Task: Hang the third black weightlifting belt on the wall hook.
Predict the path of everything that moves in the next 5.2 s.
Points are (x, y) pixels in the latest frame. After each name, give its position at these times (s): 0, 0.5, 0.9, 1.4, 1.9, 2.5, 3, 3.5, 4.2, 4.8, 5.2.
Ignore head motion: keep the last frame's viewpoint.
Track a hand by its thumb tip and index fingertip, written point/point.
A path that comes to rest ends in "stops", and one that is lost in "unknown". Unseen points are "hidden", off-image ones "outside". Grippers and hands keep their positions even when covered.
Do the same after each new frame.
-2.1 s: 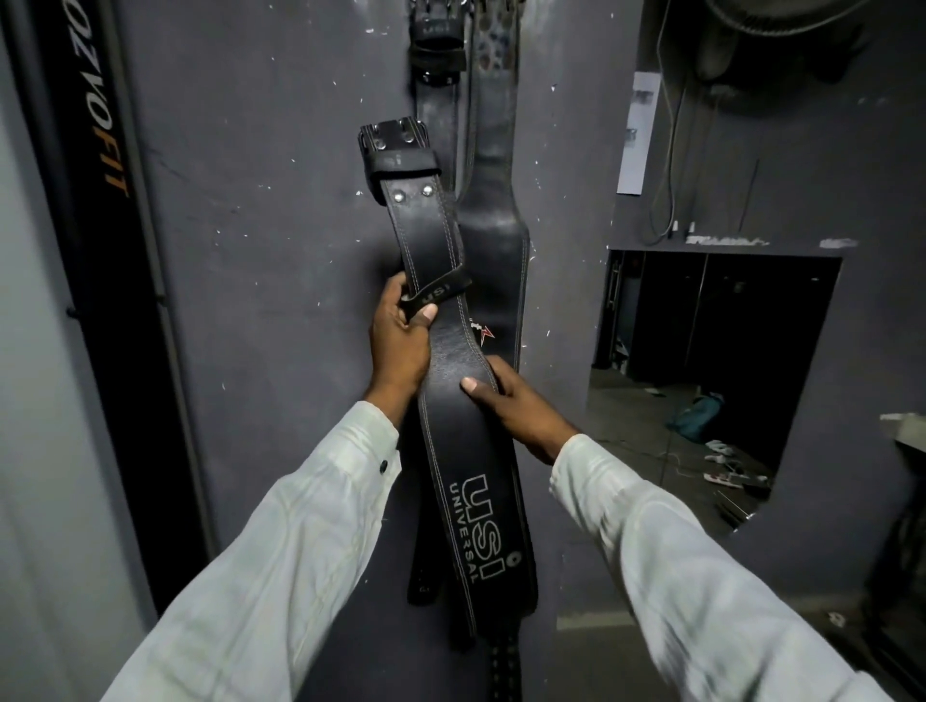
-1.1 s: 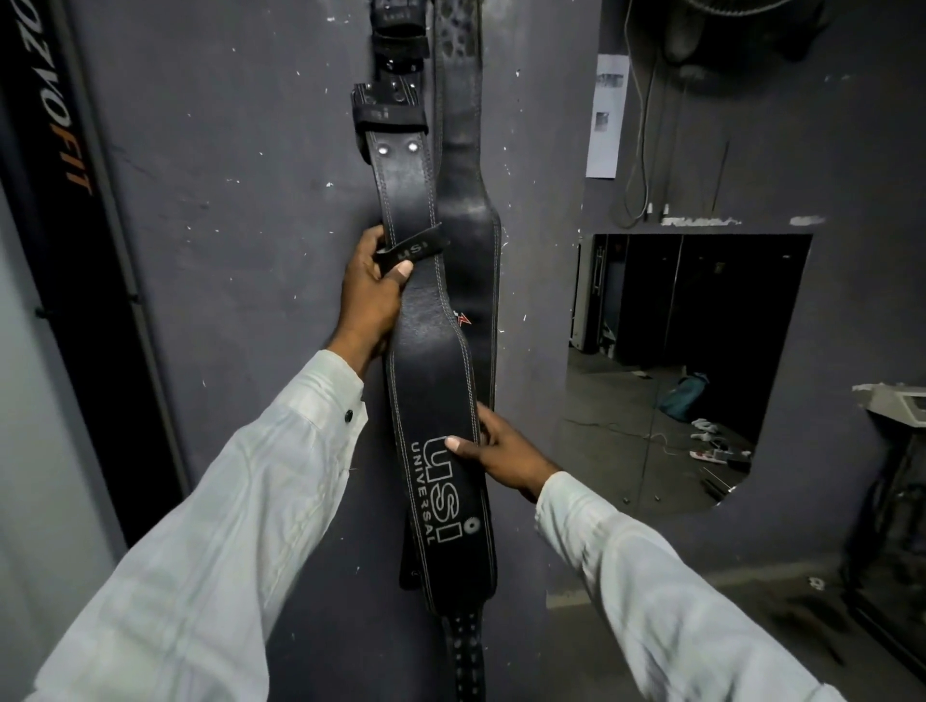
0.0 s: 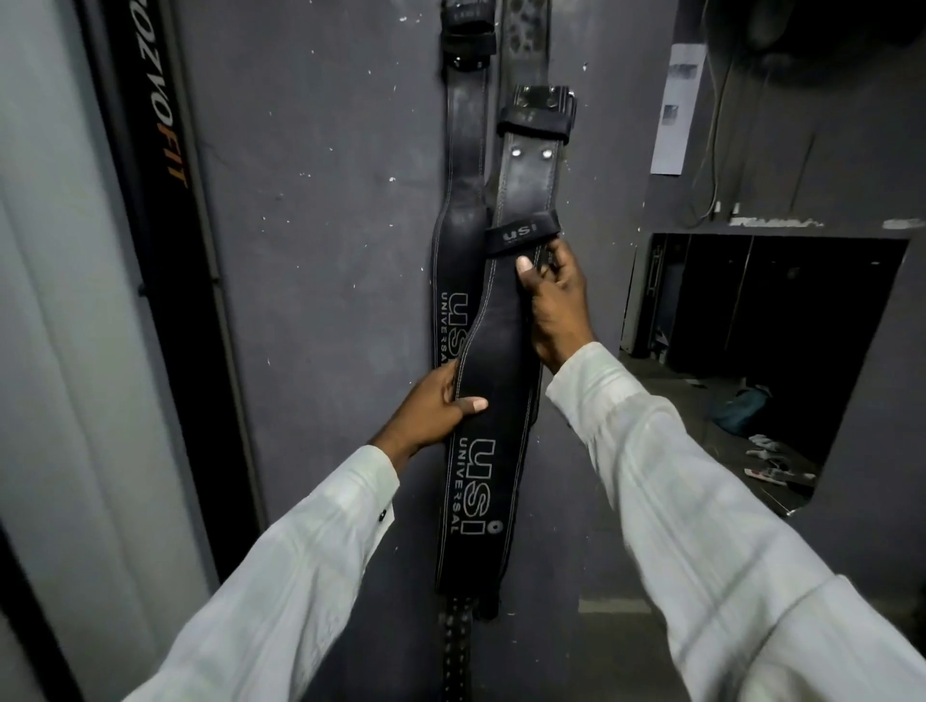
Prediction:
black leather USI weightlifting belt: (489, 423) (487, 419) (480, 465) (484, 551) (472, 566) (451, 554) (404, 471) (410, 335) (408, 283) (409, 288) (411, 293)
left hand: (481, 405)/(483, 365) (475, 451)/(476, 420) (478, 288)/(484, 285) (483, 318)/(480, 291) (470, 294)/(460, 282) (452, 290)/(439, 262) (400, 208)/(382, 177) (396, 65)/(389, 40) (399, 15)/(401, 10) (398, 192)/(400, 189) (401, 220)/(402, 213)
right hand: (514, 268)/(522, 240) (504, 264)/(511, 238) (487, 323)/(487, 297) (497, 308)/(506, 293) (486, 311)/(507, 297) (468, 310)/(490, 268) (421, 226)/(459, 164) (405, 83)/(430, 37) (408, 26)/outside (407, 199)/(423, 181) (411, 222)/(421, 218)

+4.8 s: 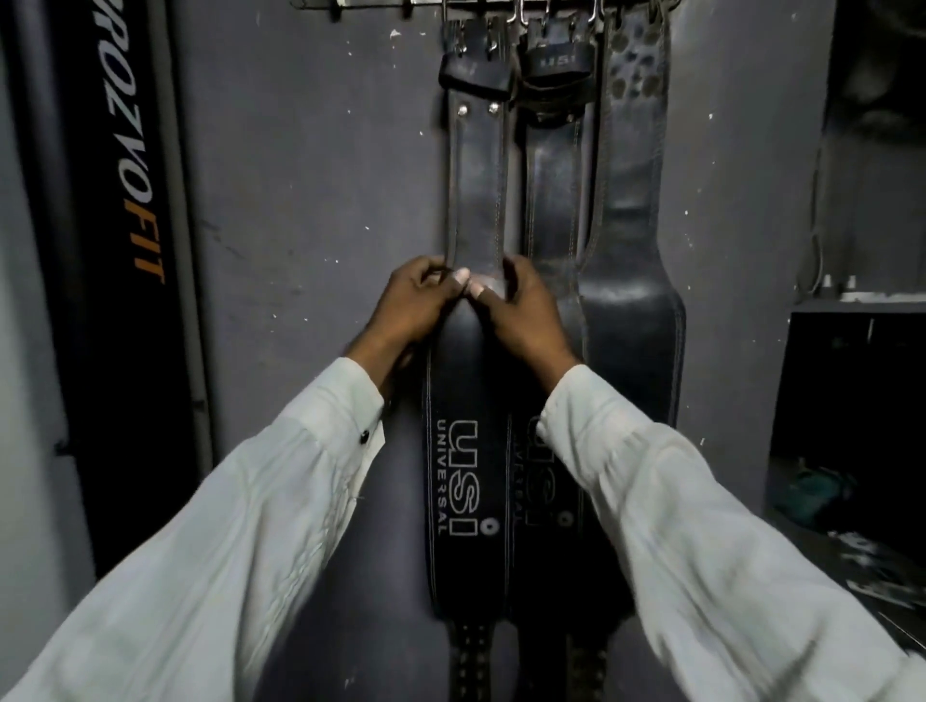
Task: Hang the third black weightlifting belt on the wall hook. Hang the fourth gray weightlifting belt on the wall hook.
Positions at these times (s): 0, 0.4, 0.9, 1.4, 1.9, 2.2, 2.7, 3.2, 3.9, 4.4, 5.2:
black leather USI weightlifting belt: (469, 412) (472, 424) (479, 422) (476, 421) (480, 431) (485, 435) (482, 507) (495, 520) stops
left hand: (458, 283)/(459, 278) (464, 323)/(463, 312) (467, 376)/(466, 353) (469, 468)/(461, 435) (471, 538)/(462, 506) (470, 534)/(466, 517) (495, 698)/outside outside outside outside outside
right hand: (470, 292)/(490, 267) (478, 325)/(487, 316) (476, 380)/(490, 377) (477, 490)/(498, 446) (482, 543)/(494, 515) (488, 545)/(503, 540) outside outside outside outside outside

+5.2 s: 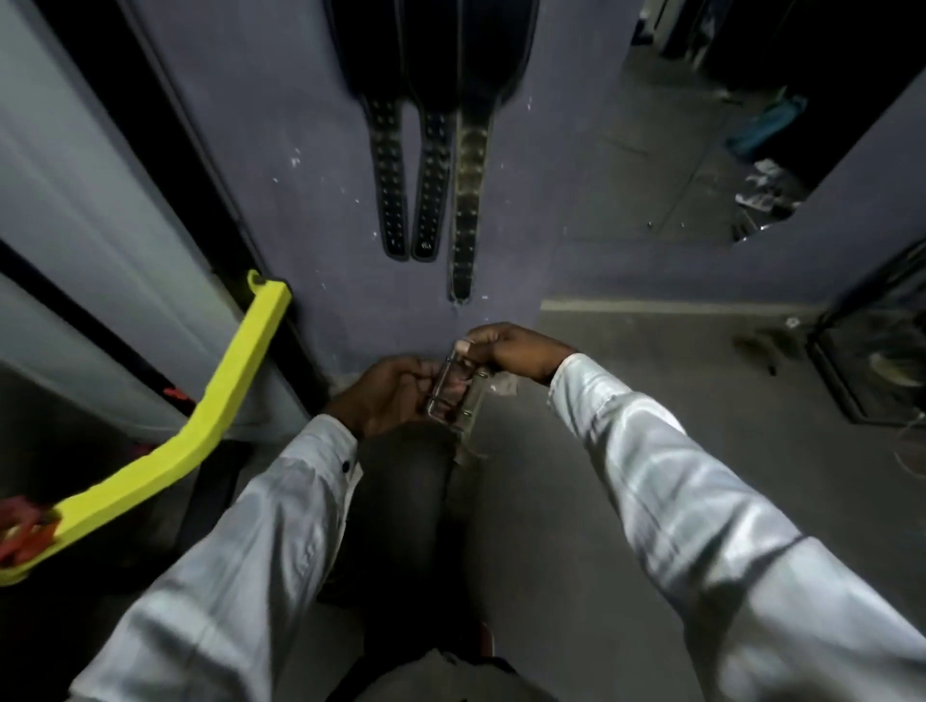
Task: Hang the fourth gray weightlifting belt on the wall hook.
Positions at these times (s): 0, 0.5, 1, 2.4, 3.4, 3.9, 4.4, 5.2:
gray-olive canvas weightlifting belt: (460, 499) (423, 328) (435, 239) (438, 153) (447, 141) (468, 137) (467, 143) (505, 125)
left hand: (432, 371)/(462, 380) (413, 241)/(418, 204) outside outside outside outside outside (487, 136)/(495, 110)
right hand: (463, 351)/(464, 365) (458, 52)/(464, 97) outside outside/(449, 23) outside outside outside outside

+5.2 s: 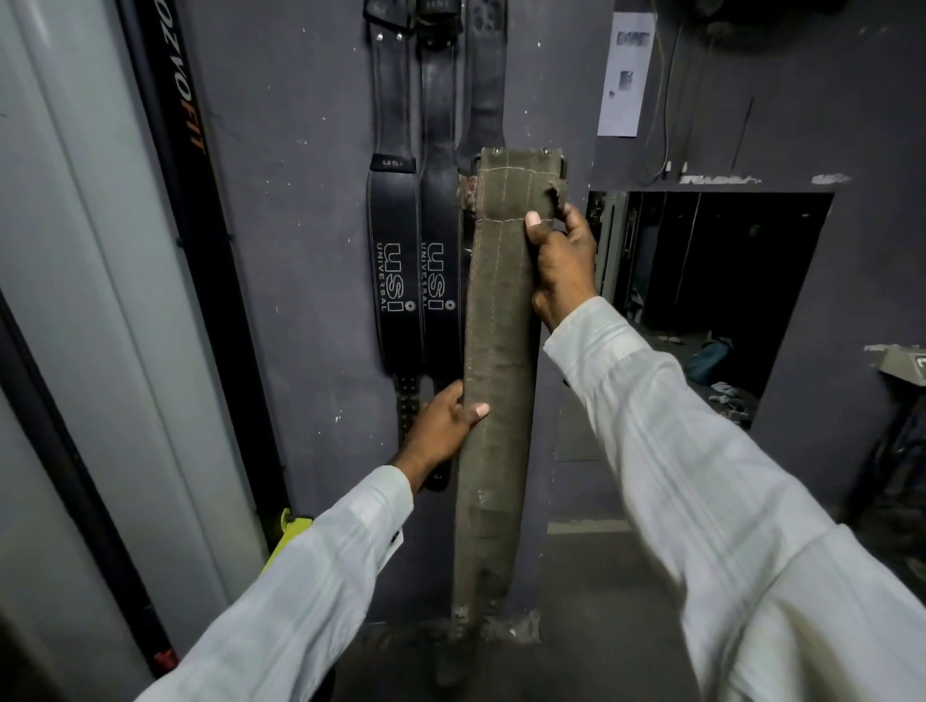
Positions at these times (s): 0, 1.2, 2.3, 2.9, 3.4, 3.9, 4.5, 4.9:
gray-olive canvas weightlifting belt: (496, 398) (498, 467) (428, 422) (363, 272) (358, 200) (372, 219) (368, 234) (364, 230)
left hand: (486, 412)/(489, 397) (466, 268)/(473, 261) (389, 262)/(378, 231) (328, 106)/(321, 74) outside outside (349, 185)/(350, 185) (347, 225)/(345, 222)
right hand: (526, 225)/(537, 211) (554, 259)/(514, 271) (437, 260)/(429, 229) (372, 113)/(371, 85) outside (358, 11)/outside (360, 174)/(374, 184) (364, 229)/(379, 234)

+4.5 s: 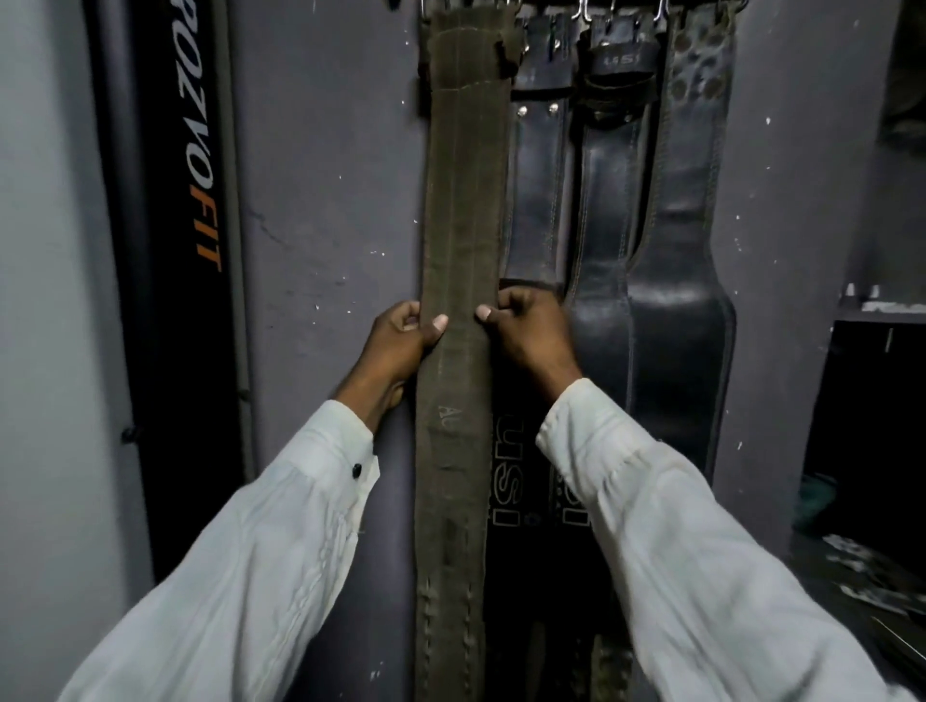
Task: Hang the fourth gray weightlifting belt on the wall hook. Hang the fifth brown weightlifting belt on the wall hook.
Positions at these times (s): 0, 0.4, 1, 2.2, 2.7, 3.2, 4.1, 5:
left hand: (446, 321)/(446, 320) (434, 382)/(432, 376) (425, 639)/(407, 654) unknown
right hand: (471, 307)/(487, 320) (464, 391)/(489, 401) (459, 625)/(479, 641) unknown

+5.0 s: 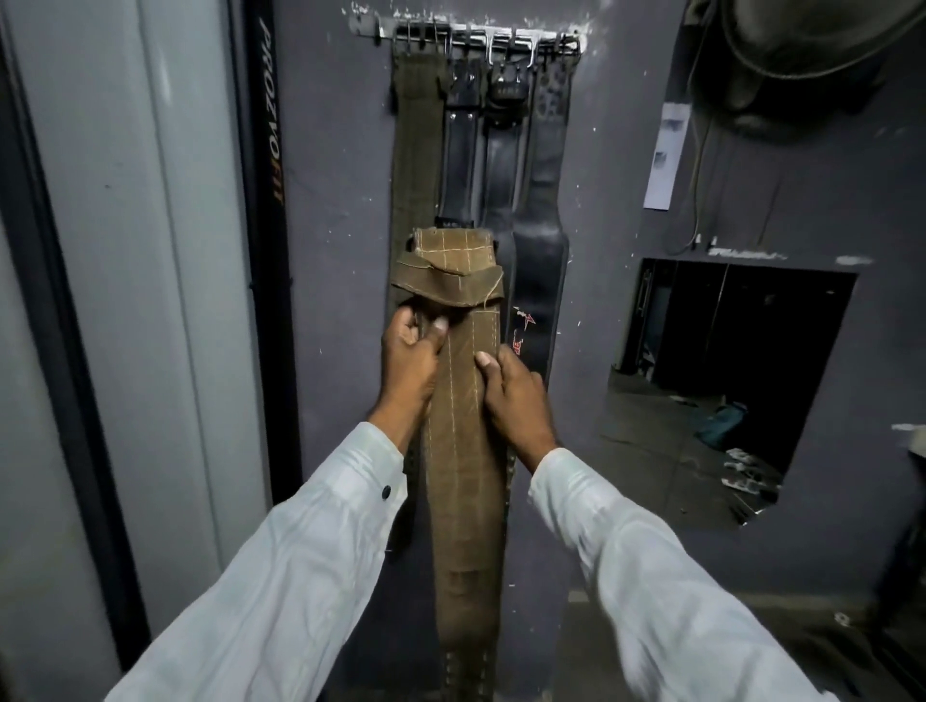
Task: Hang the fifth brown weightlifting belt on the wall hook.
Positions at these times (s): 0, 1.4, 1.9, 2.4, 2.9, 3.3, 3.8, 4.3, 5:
brown stitched weightlifting belt: (466, 478) (492, 470) (510, 486) (493, 462) (497, 482) (508, 482) (507, 520) (492, 573) (496, 575)
left hand: (444, 322)/(439, 314) (457, 290)/(451, 277) (508, 307)/(506, 293) (493, 379)/(495, 352) (496, 426)/(495, 401) (490, 503)/(494, 493) (491, 307)/(498, 330) (476, 353)/(482, 348) (481, 331)/(464, 322)
right hand: (480, 358)/(482, 374) (511, 464)/(503, 473) (532, 300)/(531, 289) (535, 290)/(541, 274) (533, 296)/(538, 283) (530, 302)/(535, 288) (528, 351)/(527, 332) (530, 359)/(529, 369) (524, 353)/(528, 352)

